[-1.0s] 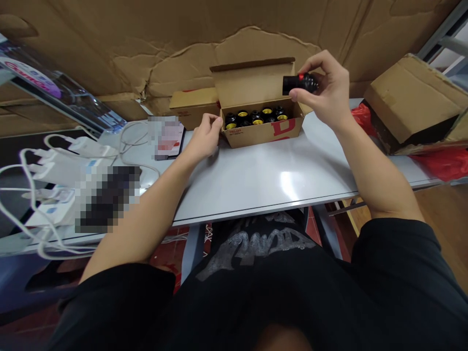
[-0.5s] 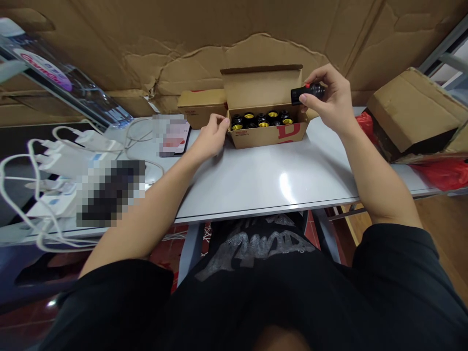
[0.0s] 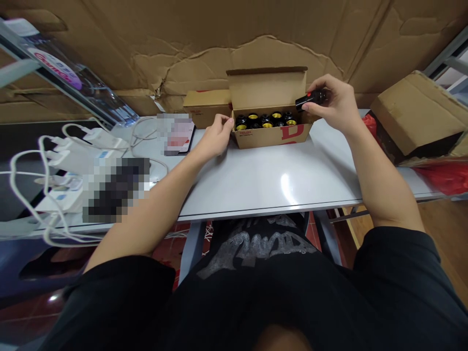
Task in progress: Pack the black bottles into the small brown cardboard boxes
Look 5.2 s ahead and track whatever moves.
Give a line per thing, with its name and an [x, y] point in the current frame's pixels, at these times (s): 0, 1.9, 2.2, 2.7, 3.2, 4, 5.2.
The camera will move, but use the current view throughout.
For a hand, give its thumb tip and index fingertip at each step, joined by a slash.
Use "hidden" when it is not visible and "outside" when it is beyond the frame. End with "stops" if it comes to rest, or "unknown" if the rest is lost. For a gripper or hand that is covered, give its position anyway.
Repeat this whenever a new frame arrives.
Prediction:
small black bottle: [312, 99] [300, 119] stops
left hand: [233, 117]/[230, 124] [237, 115]/[232, 124] [236, 115]/[232, 125] [236, 115]/[231, 125] [233, 122]/[223, 108] [236, 123]/[236, 112] [250, 136]/[249, 110]
right hand: [297, 105]/[300, 90] [303, 125]/[296, 120] [301, 127]/[296, 117] [300, 126]/[299, 126] [317, 104]/[313, 100] [298, 111]/[304, 111] [296, 106]/[293, 104]

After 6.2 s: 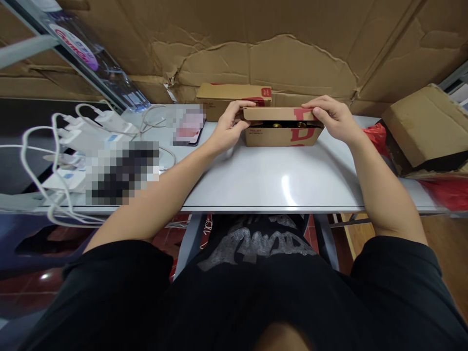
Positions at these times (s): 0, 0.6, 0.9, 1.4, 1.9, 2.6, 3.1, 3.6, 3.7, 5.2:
small brown cardboard box: [282, 127] [280, 127] [288, 127] [307, 114] [300, 106] [301, 105] [301, 104] [316, 97] stops
small brown cardboard box: [233, 97] [233, 97] [233, 97] [238, 104] [239, 104] [238, 110] [247, 131] [263, 130] [261, 130] [263, 123]
left hand: [252, 119]/[255, 104] [257, 130]/[263, 125] [250, 117]/[252, 107] [238, 115]/[233, 89] [237, 114]/[234, 90] [228, 122]/[225, 98] [227, 142]/[230, 116] [245, 135]/[243, 118] [244, 136]/[243, 119] [240, 98]/[242, 93]
right hand: [308, 114]/[299, 109] [297, 141]/[303, 128] [303, 140]/[317, 128] [316, 121]/[330, 115] [313, 109]/[317, 105] [312, 107]/[316, 104] [307, 115]/[311, 104] [289, 131]/[284, 117] [289, 131]/[284, 112] [289, 132]/[284, 101]

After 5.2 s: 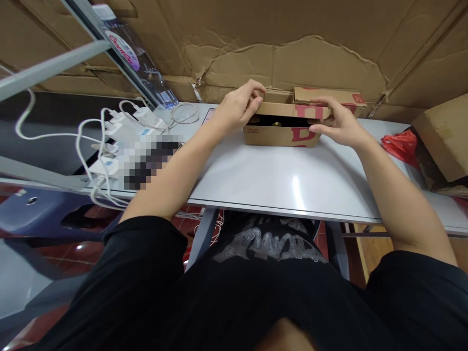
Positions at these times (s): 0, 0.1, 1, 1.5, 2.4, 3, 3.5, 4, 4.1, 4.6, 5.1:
small brown cardboard box: [283, 125] [284, 121] [282, 118] [279, 118] [289, 113] [288, 115] [289, 109] stops
small black bottle: hidden hidden hidden [261, 122] [263, 116] [262, 109] [297, 130] [308, 140] [305, 140] [309, 140] [306, 144]
small black bottle: hidden hidden hidden hidden hidden hidden hidden [258, 112] [258, 112] [258, 112] [255, 122]
left hand: [263, 100]/[265, 95] [260, 88]/[261, 85] [264, 125]/[271, 108] [257, 122]/[255, 109] [259, 119]/[254, 117] [261, 99]/[250, 99] [297, 122]/[282, 127] [258, 116]/[259, 108] [260, 120]/[260, 110] [260, 125]/[256, 112] [254, 127]/[247, 115]

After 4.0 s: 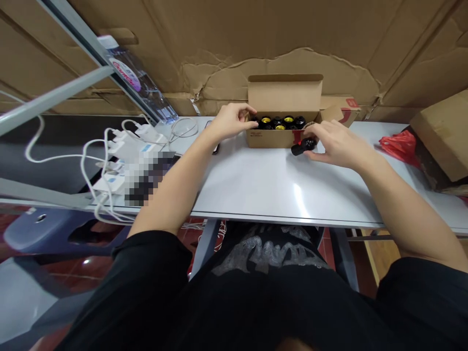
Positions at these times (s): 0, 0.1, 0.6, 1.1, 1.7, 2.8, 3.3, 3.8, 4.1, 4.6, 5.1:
small black bottle: [255, 122] [255, 122] [255, 121] [250, 133] [257, 154] stops
small black bottle: hidden hidden hidden hidden hidden [271, 124] [274, 152] [270, 154] stops
small black bottle: hidden hidden hidden hidden hidden [297, 124] [301, 119] [291, 151] stops
left hand: [255, 125]/[255, 117] [256, 128]/[256, 119] [257, 134]/[253, 121] [250, 137]/[243, 125] [262, 140]/[260, 131] [269, 129]/[272, 126] [269, 150]/[276, 153] [269, 153]/[274, 153] [276, 128]/[277, 130] [279, 131]/[274, 133] [276, 123]/[272, 123]
right hand: [305, 150]/[299, 138] [303, 150]/[302, 141] [302, 148]/[294, 135] [304, 141]/[297, 129] [296, 139]/[287, 127] [286, 130]/[283, 135] [299, 123]/[289, 117] [297, 148]/[285, 146] [297, 151]/[283, 146] [296, 151]/[284, 143] [297, 151]/[285, 140]

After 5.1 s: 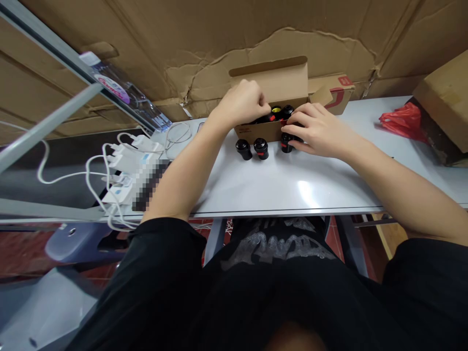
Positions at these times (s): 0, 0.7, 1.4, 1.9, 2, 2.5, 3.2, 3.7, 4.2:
small black bottle: [264, 115] [294, 124] [296, 134] [297, 136] stops
small black bottle: hidden [268, 116] [272, 147] [274, 143] stops
small black bottle: hidden hidden hidden hidden hidden [251, 117] [249, 116] [288, 114] [306, 143]
left hand: [266, 115]/[261, 115] [280, 119]/[291, 110] [269, 151]/[277, 142] [265, 155]/[267, 128] [265, 153]/[266, 129] [243, 150]/[243, 130] [252, 118]/[251, 117] [287, 115]/[275, 103] [281, 148]/[287, 113]
right hand: [291, 142]/[277, 131] [287, 137]/[282, 108] [286, 140]/[277, 123] [287, 146]/[278, 117] [288, 143]/[279, 115] [299, 141]/[297, 104] [290, 123]/[284, 113] [290, 130]/[284, 105] [303, 150]/[304, 145]

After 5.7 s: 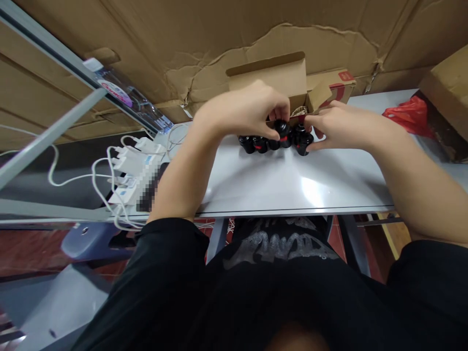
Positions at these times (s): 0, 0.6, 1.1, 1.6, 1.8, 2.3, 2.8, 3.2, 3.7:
small black bottle: [282, 133] [288, 148] stops
small black bottle: hidden [271, 106] [286, 79] [274, 129] [276, 143] [272, 153] stops
small black bottle: [260, 115] [260, 115] [260, 115] [260, 115] [260, 115] [260, 115] [261, 114] [259, 113] [253, 146]
left hand: [274, 134]/[283, 128] [273, 118]/[278, 114] [288, 83]/[275, 83] [280, 144]/[276, 134] [279, 154]/[279, 147] [275, 162]/[281, 151] [262, 123]/[265, 117] [263, 120]/[260, 114] [249, 151]/[254, 141]
right hand: [302, 148]/[301, 136] [301, 147]/[303, 135] [295, 128]/[286, 89] [287, 140]/[276, 120] [281, 155]/[269, 135] [287, 137]/[277, 122] [290, 137]/[280, 128] [280, 157]/[265, 154] [288, 135]/[278, 131]

